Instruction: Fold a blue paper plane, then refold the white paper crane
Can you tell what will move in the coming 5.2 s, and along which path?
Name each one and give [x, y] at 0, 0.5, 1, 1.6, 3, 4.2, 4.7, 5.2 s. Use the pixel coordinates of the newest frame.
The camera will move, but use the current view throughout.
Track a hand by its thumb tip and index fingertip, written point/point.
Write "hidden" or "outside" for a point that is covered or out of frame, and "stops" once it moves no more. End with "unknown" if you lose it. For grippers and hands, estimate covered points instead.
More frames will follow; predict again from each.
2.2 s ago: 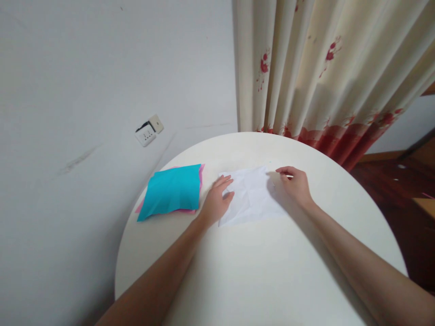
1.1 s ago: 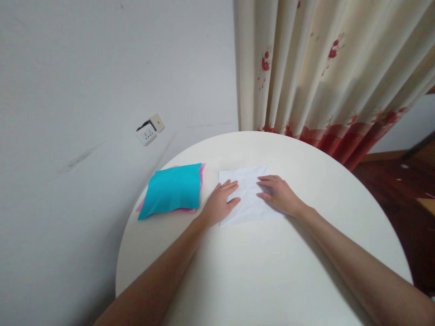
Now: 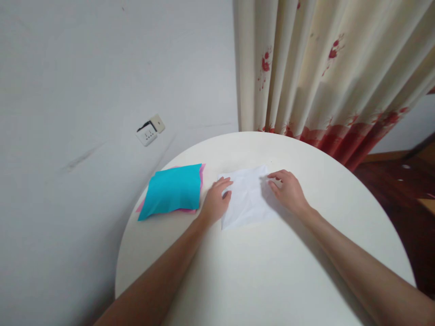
creased white paper: [249, 197] [246, 196] [251, 189] [246, 190] [257, 200] [260, 174] [260, 181] [250, 175]
left hand: [229, 190]/[235, 183] [226, 184]/[229, 178] [223, 186]/[229, 180] [232, 189]/[229, 174] [236, 200]/[242, 191] [229, 180]/[220, 166] [230, 182]/[225, 174] unknown
right hand: [269, 182]/[265, 179] [259, 202]/[250, 186] [280, 182]/[272, 174] [258, 200]/[252, 188] [276, 184]/[271, 177] [281, 165]/[285, 165] [283, 163]/[285, 164] [279, 167]/[284, 152]

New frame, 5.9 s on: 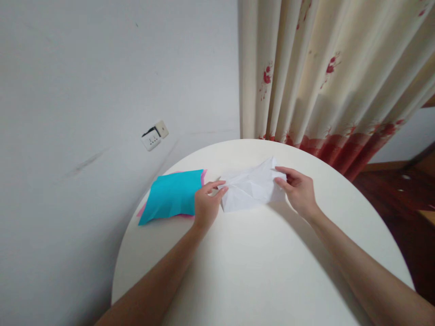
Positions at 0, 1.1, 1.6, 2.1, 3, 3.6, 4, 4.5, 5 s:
creased white paper: [249, 187] [251, 186] [251, 178] [252, 175] [259, 197] [261, 187] [254, 180] [254, 202] [257, 205]
left hand: [226, 187]/[225, 182] [227, 186]/[224, 179] [230, 189]/[225, 173] unknown
right hand: [275, 179]/[275, 169] [270, 182]/[274, 162] [273, 179]/[272, 167] [277, 179]/[276, 170] [279, 192]/[284, 179] [278, 178]/[282, 160] [281, 183]/[278, 180] [285, 195]/[272, 199] [276, 197]/[282, 183]

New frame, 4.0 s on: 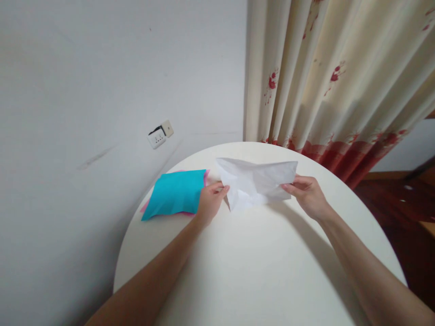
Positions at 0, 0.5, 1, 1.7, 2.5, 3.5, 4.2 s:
creased white paper: [256, 182] [255, 204] [258, 207] [250, 191] [256, 187] [261, 210] [263, 212]
left hand: [230, 187]/[231, 184] [226, 188]/[230, 183] [236, 199]/[235, 191] [232, 189]/[230, 178] [239, 196]/[237, 185] [235, 190]/[234, 176] [237, 197]/[238, 181]
right hand: [282, 186]/[279, 182] [286, 198]/[273, 201] [277, 199]/[283, 187] [271, 184]/[272, 177] [274, 181]/[273, 177] [275, 188]/[271, 183] [277, 190]/[272, 185]

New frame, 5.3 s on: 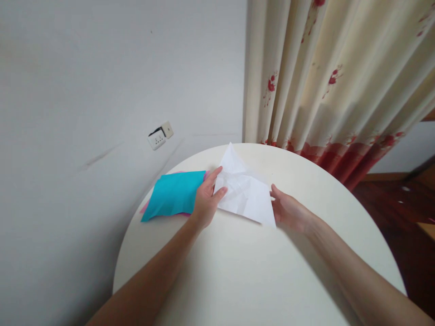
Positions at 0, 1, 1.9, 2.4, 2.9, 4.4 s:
creased white paper: [243, 192] [252, 189] [256, 188] [247, 184] [255, 208] [246, 208]
left hand: [228, 188]/[222, 169] [230, 190]/[228, 178] [229, 187]/[230, 184] [230, 189]/[233, 186] [237, 195]/[240, 195] [248, 208]/[240, 185]

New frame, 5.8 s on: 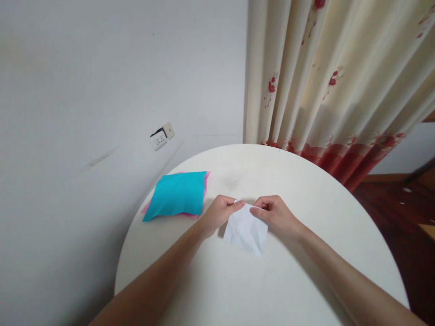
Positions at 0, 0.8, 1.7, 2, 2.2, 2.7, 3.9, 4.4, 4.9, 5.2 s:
creased white paper: [246, 227] [245, 208] [245, 204] [247, 215] [245, 204] [250, 218] [243, 218] [243, 214] stops
left hand: [247, 203]/[243, 216] [245, 200]/[244, 200] [245, 199]/[245, 199] [246, 203]/[246, 201] [241, 197]/[239, 196] [247, 212]/[248, 206] [241, 194]/[240, 205] [244, 198]/[245, 199] stops
right hand: [250, 210]/[253, 216] [248, 207]/[247, 206] [251, 201]/[254, 214] [252, 202]/[254, 211] [251, 206]/[254, 208] [252, 203]/[256, 206] [250, 206]/[255, 212] [251, 202]/[254, 208] [255, 198]/[250, 190] [253, 201]/[247, 194]

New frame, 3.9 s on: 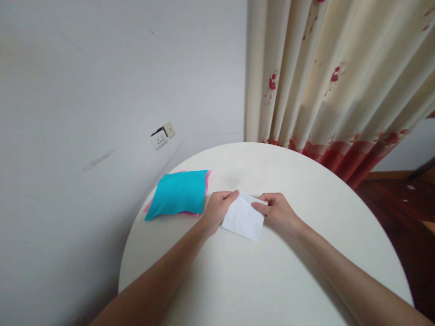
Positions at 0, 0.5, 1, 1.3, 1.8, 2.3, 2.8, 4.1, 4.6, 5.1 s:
creased white paper: [244, 216] [245, 212] [245, 209] [245, 212] [244, 213] [243, 215] [247, 208] [245, 207] [243, 208] [241, 206]
left hand: [242, 192]/[241, 204] [245, 196]/[246, 197] [244, 195]/[245, 195] [244, 194]/[246, 195] [247, 197]/[249, 197] [248, 199]/[246, 199] [248, 202]/[247, 202] [243, 196]/[244, 199] [242, 194]/[243, 197] [240, 192]/[240, 196]
right hand: [252, 204]/[257, 211] [252, 200]/[255, 206] [256, 196]/[251, 188] [255, 199]/[248, 192] [256, 200]/[248, 192] [253, 203]/[249, 194] [252, 202]/[254, 202] [251, 202]/[255, 205] [256, 198]/[255, 193] [256, 198]/[258, 193]

